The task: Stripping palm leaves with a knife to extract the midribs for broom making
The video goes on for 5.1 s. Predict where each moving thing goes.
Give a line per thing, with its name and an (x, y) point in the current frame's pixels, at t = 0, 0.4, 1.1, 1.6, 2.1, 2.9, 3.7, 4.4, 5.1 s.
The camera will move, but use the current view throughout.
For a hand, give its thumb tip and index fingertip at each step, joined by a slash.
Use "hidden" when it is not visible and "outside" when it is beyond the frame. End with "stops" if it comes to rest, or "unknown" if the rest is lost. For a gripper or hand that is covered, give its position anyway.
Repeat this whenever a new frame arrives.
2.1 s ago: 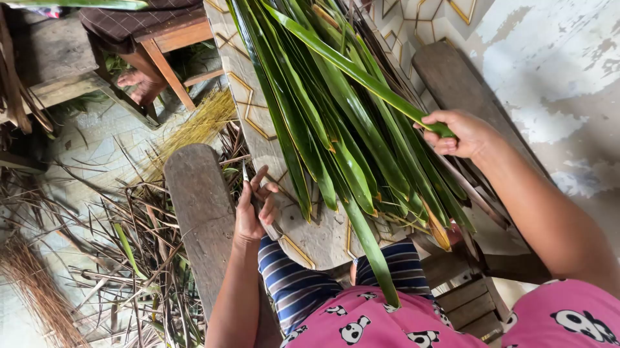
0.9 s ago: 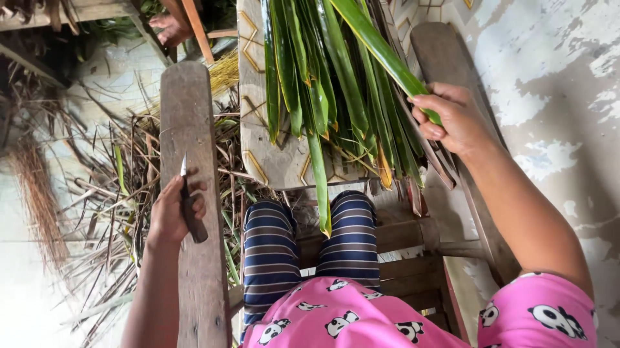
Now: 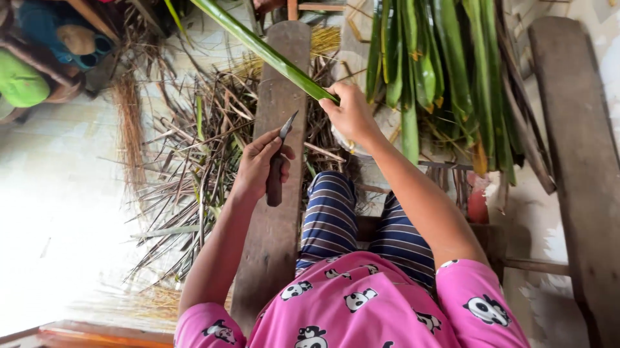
small knife with dark handle: (278, 159) (256, 163) (263, 162) (267, 166) (267, 158) (219, 138) (176, 139) (151, 140) (245, 146)
green palm leaf: (263, 50) (201, 73) (213, 61) (199, 64) (189, 76) (197, 99) (236, 124) (324, 105) (231, 108)
left hand: (281, 140)/(289, 129) (256, 142)/(261, 130) (263, 142)/(268, 128) (268, 146)/(273, 133) (270, 138)/(273, 130) (216, 118)/(219, 113) (173, 123)/(173, 120) (140, 117)/(141, 121) (255, 124)/(254, 131)
right hand: (320, 103)/(324, 99) (279, 116)/(282, 120) (283, 118)/(287, 120) (287, 127)/(290, 126) (283, 139)/(286, 139) (301, 159)/(302, 159) (410, 170)/(412, 167) (434, 156)/(430, 157) (271, 136)/(276, 138)

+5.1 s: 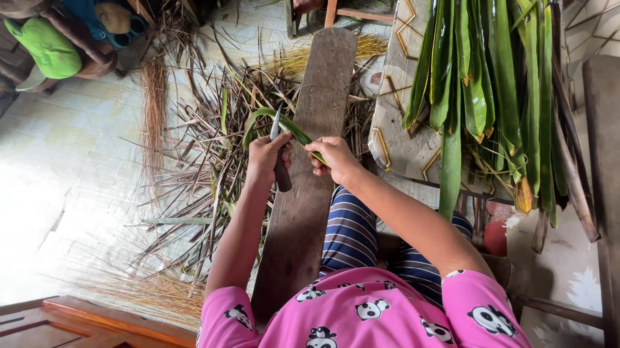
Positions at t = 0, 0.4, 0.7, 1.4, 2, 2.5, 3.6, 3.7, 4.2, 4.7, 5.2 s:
small knife with dark handle: (278, 153) (277, 151) (276, 149) (256, 155) (268, 150) (288, 162) (287, 159) (285, 156) (249, 137) (219, 129) (207, 129)
green palm leaf: (286, 122) (272, 122) (264, 116) (251, 108) (165, 174) stops
thin yellow-green palm midrib: hidden hidden hidden (276, 147) (273, 122) (277, 101) (274, 101) (274, 103) (278, 130) (301, 141) (322, 147)
left hand: (291, 133)/(288, 139) (290, 135)/(286, 139) (287, 132)/(284, 135) (263, 136)/(259, 140) (281, 131)/(278, 134) (291, 138)/(295, 134) (296, 135)/(297, 128) (290, 134)/(291, 127) (250, 115)/(250, 109) (216, 108)/(216, 104) (202, 106)/(204, 99)
right hand: (306, 146)/(311, 149) (296, 145)/(304, 150) (294, 139)/(303, 143) (312, 98)/(322, 94) (287, 146)/(290, 151) (304, 134)/(305, 132) (312, 142)/(309, 145) (313, 146)/(309, 147) (325, 168)/(324, 178) (399, 187)/(391, 189) (466, 210)/(455, 202)

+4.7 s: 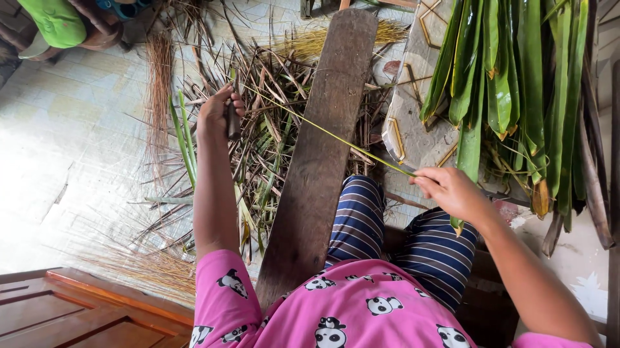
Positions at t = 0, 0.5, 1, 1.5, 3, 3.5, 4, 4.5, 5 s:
small knife with dark handle: (233, 110) (221, 110) (205, 113) (319, 143) (249, 112) (222, 110) (311, 145) (277, 126) (245, 119)
thin yellow-green palm midrib: (320, 128) (341, 136) (430, 128) (297, 54) (287, 105) (297, 112) (305, 98) (304, 105) (309, 119)
left hand: (232, 88)/(231, 83) (218, 85)/(219, 78) (199, 87)/(204, 82) (330, 117)/(335, 112) (247, 89)/(247, 86) (216, 82)/(216, 80) (321, 120)/(324, 114) (277, 101)/(281, 91) (240, 94)/(241, 91)
right hand: (421, 182)/(411, 184) (488, 210)/(476, 201) (544, 206)/(529, 196) (354, 118)/(352, 107) (376, 165)/(365, 153) (434, 178)/(424, 169) (402, 155)/(396, 146) (400, 158)/(389, 149) (432, 173)/(418, 167)

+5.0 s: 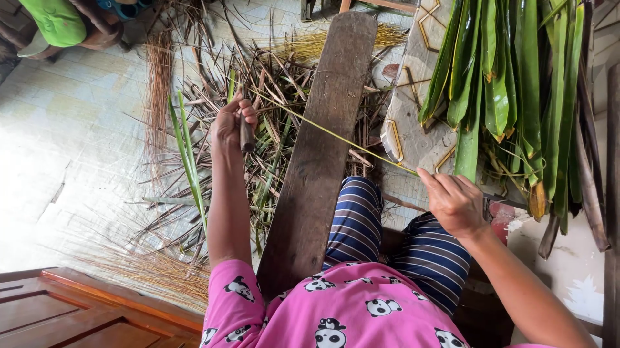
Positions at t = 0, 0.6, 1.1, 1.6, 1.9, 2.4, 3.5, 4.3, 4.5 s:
small knife with dark handle: (245, 121) (243, 120) (224, 118) (229, 128) (205, 115) (256, 103) (286, 166) (286, 173) (281, 170)
thin yellow-green palm midrib: (310, 122) (336, 134) (399, 150) (612, 249) (580, 176) (511, 169) (387, 161) (397, 202) (392, 202)
left hand: (240, 96)/(241, 94) (239, 95)/(240, 91) (219, 91)/(220, 87) (232, 114)/(232, 109) (235, 109)/(231, 111) (259, 118)/(252, 99) (284, 142)/(289, 133) (290, 148)/(295, 137) (285, 145)/(289, 135)
right hand: (433, 177)/(419, 171) (477, 189)/(468, 186) (554, 203)/(545, 201) outside/(602, 224) (574, 183)/(570, 181) (410, 151)/(413, 147) (338, 162)/(339, 148) (319, 157)/(317, 160) (323, 160)/(323, 164)

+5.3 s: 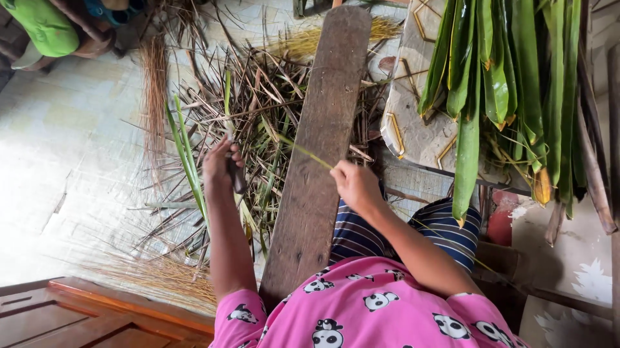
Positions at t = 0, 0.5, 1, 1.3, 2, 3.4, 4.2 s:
small knife with dark handle: (233, 162) (289, 166) (258, 161) (215, 168) (254, 181) (225, 176) (292, 138)
thin yellow-green palm midrib: (392, 203) (383, 186) (321, 165) (330, 180) (349, 173) (345, 181) (382, 209)
left hand: (229, 141)/(230, 132) (296, 145)/(302, 132) (263, 134)/(266, 125) (212, 146)/(213, 140) (262, 145)/(262, 157) (218, 135)/(212, 129) (297, 142)/(292, 154)
right hand: (334, 173)/(336, 179) (314, 143)/(314, 150) (319, 167)/(318, 173) (341, 187)/(341, 193) (363, 187)/(359, 189) (361, 194)/(361, 195) (402, 224)/(395, 223)

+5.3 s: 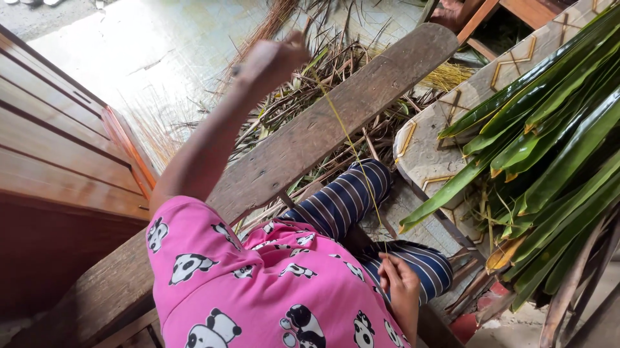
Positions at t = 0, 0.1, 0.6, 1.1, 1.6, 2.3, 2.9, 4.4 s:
small knife with dark handle: (238, 71) (205, 64) (92, 94) (115, 150) (115, 177) (134, 175) (170, 171) (256, 133)
thin yellow-green palm midrib: (354, 150) (339, 140) (124, 68) hidden hidden hidden hidden hidden
left hand: (301, 60)/(306, 48) (263, 39)/(265, 40) (97, 102)/(97, 100) (113, 156)/(116, 153) (105, 183)/(119, 175) (134, 184)/(133, 182) (173, 152)/(177, 159) (262, 119)/(270, 123)
right hand: (386, 260)/(378, 256) (392, 274)/(383, 271) (403, 273)/(397, 269) (400, 254)/(395, 259) (398, 254)/(394, 258) (378, 267)/(374, 262) (515, 235)/(512, 232) (576, 231)/(566, 225)

